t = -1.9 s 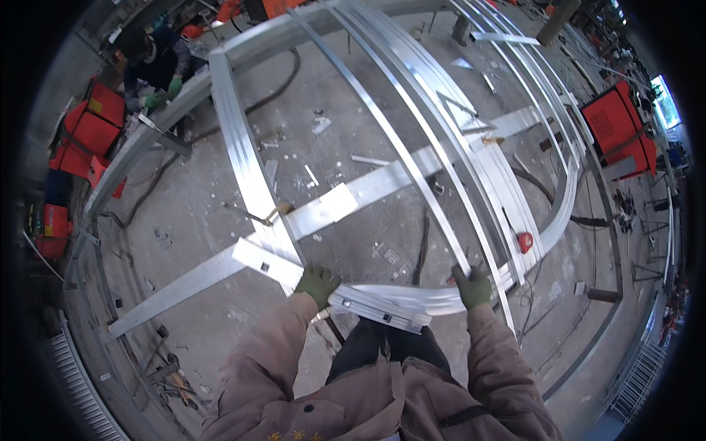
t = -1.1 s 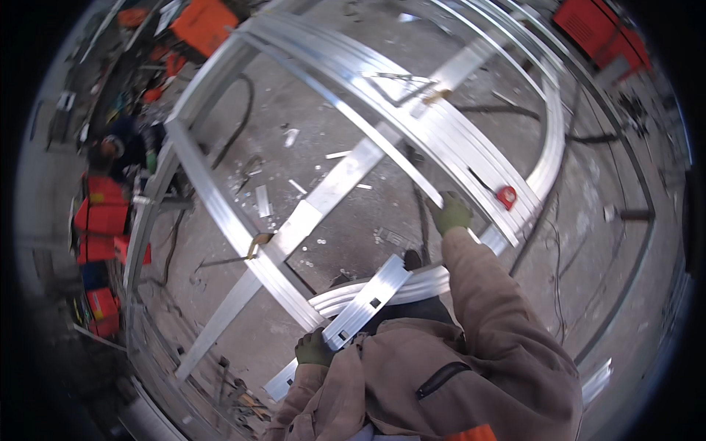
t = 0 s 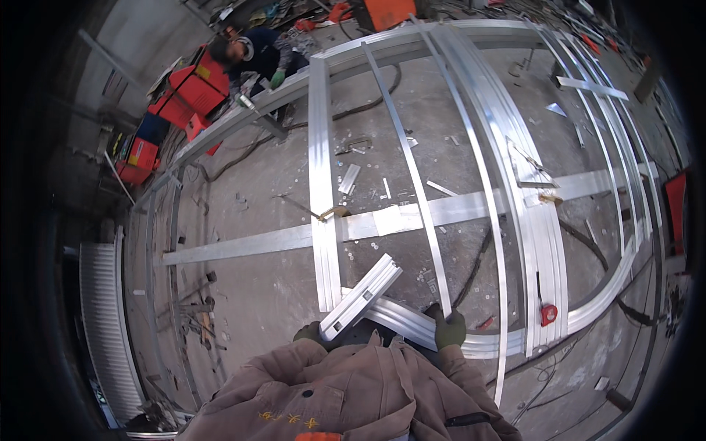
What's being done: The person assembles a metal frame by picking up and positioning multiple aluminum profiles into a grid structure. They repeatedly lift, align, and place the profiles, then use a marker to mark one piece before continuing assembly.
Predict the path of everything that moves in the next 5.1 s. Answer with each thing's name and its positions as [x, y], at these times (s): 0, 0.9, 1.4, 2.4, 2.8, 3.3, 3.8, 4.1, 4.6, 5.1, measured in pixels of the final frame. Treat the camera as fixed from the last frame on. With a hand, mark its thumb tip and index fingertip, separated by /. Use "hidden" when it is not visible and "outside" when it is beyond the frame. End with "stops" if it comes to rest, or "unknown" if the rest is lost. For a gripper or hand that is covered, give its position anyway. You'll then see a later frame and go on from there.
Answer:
short aluminum profile with square holes: [355, 308] [331, 312] [330, 307] [310, 229] [314, 215] [305, 240] stops
short plain aluminum profile: [349, 300] [324, 306] [322, 302] [300, 227] [304, 214] [297, 240] stops
long thin aluminum tube: [413, 165] [359, 167] [366, 176] [371, 183] [376, 181] [360, 176] [360, 187] [360, 188] [368, 186] [368, 188]
left hand: [339, 346]/[321, 329] [317, 352]/[302, 338] [320, 343]/[305, 331] [314, 235]/[299, 240] [318, 221]/[302, 223] [346, 312]/[345, 310] [388, 324]/[383, 320] [389, 325]/[385, 322] [395, 325]/[392, 323] [394, 324]/[391, 321]
right hand: [437, 312]/[445, 314] [376, 299]/[389, 295] [378, 302]/[390, 301] [374, 297]/[388, 294] [376, 300]/[389, 298] [364, 287]/[379, 285] [366, 288]/[378, 284] [366, 289]/[378, 284] [374, 290]/[385, 286] [374, 289]/[385, 285]

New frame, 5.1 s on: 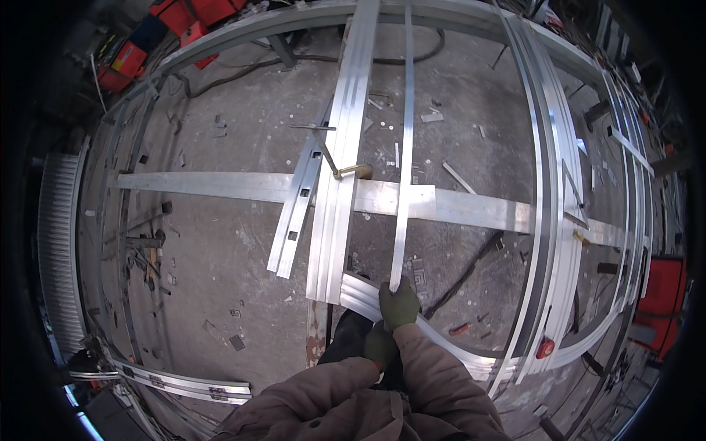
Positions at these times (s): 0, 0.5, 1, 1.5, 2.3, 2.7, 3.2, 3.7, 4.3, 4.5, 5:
long thin aluminum tube: [407, 152] [385, 173] [395, 157] [399, 158] [399, 162] [393, 203] [391, 205] [395, 174] [415, 198] [429, 197] [441, 205]
long thin aluminum tube: hidden [555, 274] [556, 210] [495, 174] [463, 171] [456, 216] [449, 215] [453, 180] [453, 191] [455, 193] [457, 210]
left hand: [398, 328]/[392, 323] [385, 337]/[382, 338] [389, 330]/[390, 332] [389, 342]/[387, 341] [391, 342]/[387, 338] [388, 339]/[385, 335] [398, 347]/[384, 340] [389, 343]/[385, 340] [410, 353]/[407, 357] [434, 322]/[426, 332] [455, 294]/[452, 298]
right hand: [385, 283]/[396, 280] [459, 307]/[473, 298] [528, 351]/[532, 353] [462, 352]/[476, 337] [439, 334]/[455, 317] [432, 325]/[450, 310] [424, 323]/[442, 307] [426, 323]/[444, 308] [427, 332]/[444, 315] [437, 298]/[449, 284] [455, 270]/[454, 267]

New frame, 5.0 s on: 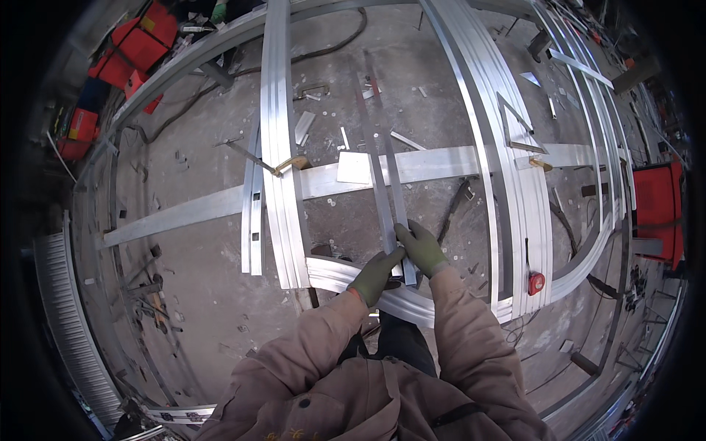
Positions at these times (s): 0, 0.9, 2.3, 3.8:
short aluminum profile with square holes: [256, 198] [256, 198] [256, 198] [154, 132]
short plain aluminum profile: [246, 198] [246, 198] [246, 198] [141, 126]
long thin aluminum tube: [483, 160] [482, 150] [459, 134] [495, 181]
left hand: [402, 250]/[406, 254] [342, 268]/[355, 276] [332, 284]/[339, 289] [213, 247]/[190, 227]
right hand: [398, 227]/[403, 225] [490, 313]/[496, 313] [496, 226]/[503, 218] [394, 225]/[407, 201]

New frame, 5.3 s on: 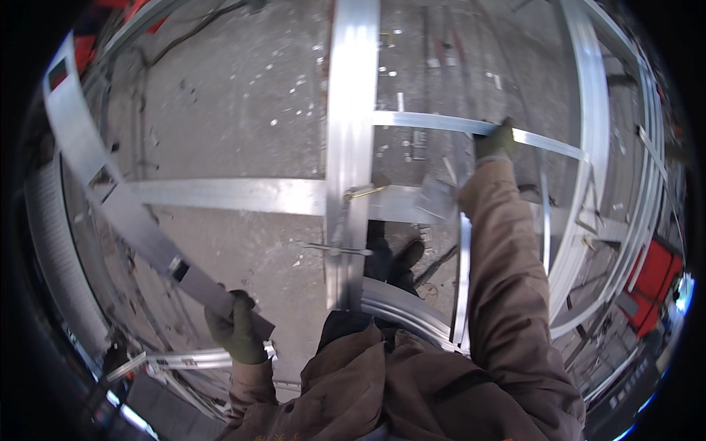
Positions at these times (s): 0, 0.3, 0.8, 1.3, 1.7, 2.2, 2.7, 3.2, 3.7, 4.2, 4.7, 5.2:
short aluminum profile with square holes: [121, 209] [151, 201] [223, 154] [311, 27] [500, 31] [486, 77] [474, 68] [576, 106] [662, 250] [642, 327] [626, 334] [598, 311]
short plain aluminum profile: [485, 129] [491, 125] [491, 126] [486, 134] [488, 126] [498, 119] [499, 118] [551, 158] [622, 260] [622, 293] [609, 300] [585, 294]
left hand: [240, 298]/[223, 286] [253, 294]/[242, 288] [281, 249]/[268, 240] [331, 133]/[321, 128] [390, 115]/[376, 102] [367, 116]/[360, 98] [363, 113]/[355, 93] [460, 132]/[439, 115] [550, 298]/[535, 275] [558, 357]/[564, 319] [552, 371]/[563, 332] [529, 374]/[513, 311]
right hand: [511, 116]/[499, 114] [511, 111]/[502, 115] [514, 113]/[503, 115] [506, 119]/[496, 121] [493, 111]/[480, 118] [493, 108]/[477, 119] [488, 106]/[473, 117] [564, 158]/[545, 154] [624, 293]/[615, 278] [623, 335]/[619, 309] [617, 327]/[617, 300] [626, 300]/[619, 279]

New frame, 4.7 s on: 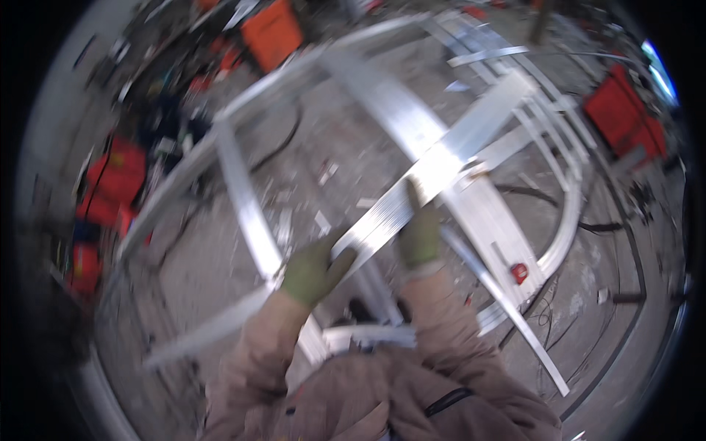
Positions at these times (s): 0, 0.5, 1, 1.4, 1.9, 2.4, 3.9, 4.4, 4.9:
short aluminum profile with square holes: [425, 174] [403, 199] [389, 200] [390, 196] [397, 197] [393, 191] [405, 192] [375, 177] [362, 166]
short plain aluminum profile: [435, 183] [409, 209] [395, 209] [398, 208] [401, 206] [398, 201] [409, 203] [380, 184] [366, 173]
left hand: [353, 250]/[343, 228] [329, 260]/[309, 244] [322, 254]/[300, 242] [331, 252]/[302, 238] [317, 230]/[328, 239] [323, 231]/[322, 233] [355, 247]/[320, 213] [320, 235]/[305, 215] [312, 220]/[300, 202]
right hand: [415, 184]/[414, 176] [452, 164]/[438, 166] [439, 161]/[428, 163] [442, 164]/[435, 166] [449, 168]/[436, 171] [444, 161]/[433, 163] [416, 179]/[422, 181] [392, 164]/[391, 173] [384, 147]/[383, 156]

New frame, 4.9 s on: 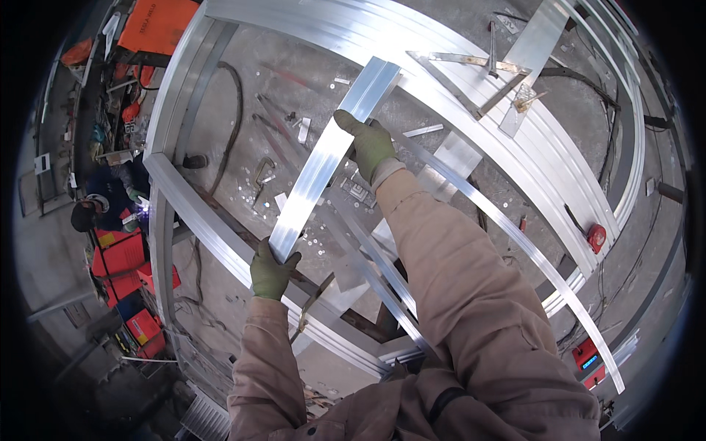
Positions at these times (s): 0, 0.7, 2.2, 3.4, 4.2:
short aluminum profile with square holes: [323, 151] [321, 188] [348, 150] [337, 143] [337, 152]
short plain aluminum profile: [334, 158] [329, 195] [358, 157] [347, 150] [372, 161]
left hand: [299, 257]/[271, 240] [307, 237]/[286, 224] [336, 211]/[304, 185] [334, 210]/[302, 192] [331, 194]/[311, 185]
right hand: [339, 111]/[347, 117] [372, 97]/[366, 103] [349, 133]/[357, 139] [338, 141]/[345, 146] [359, 150]/[363, 153]

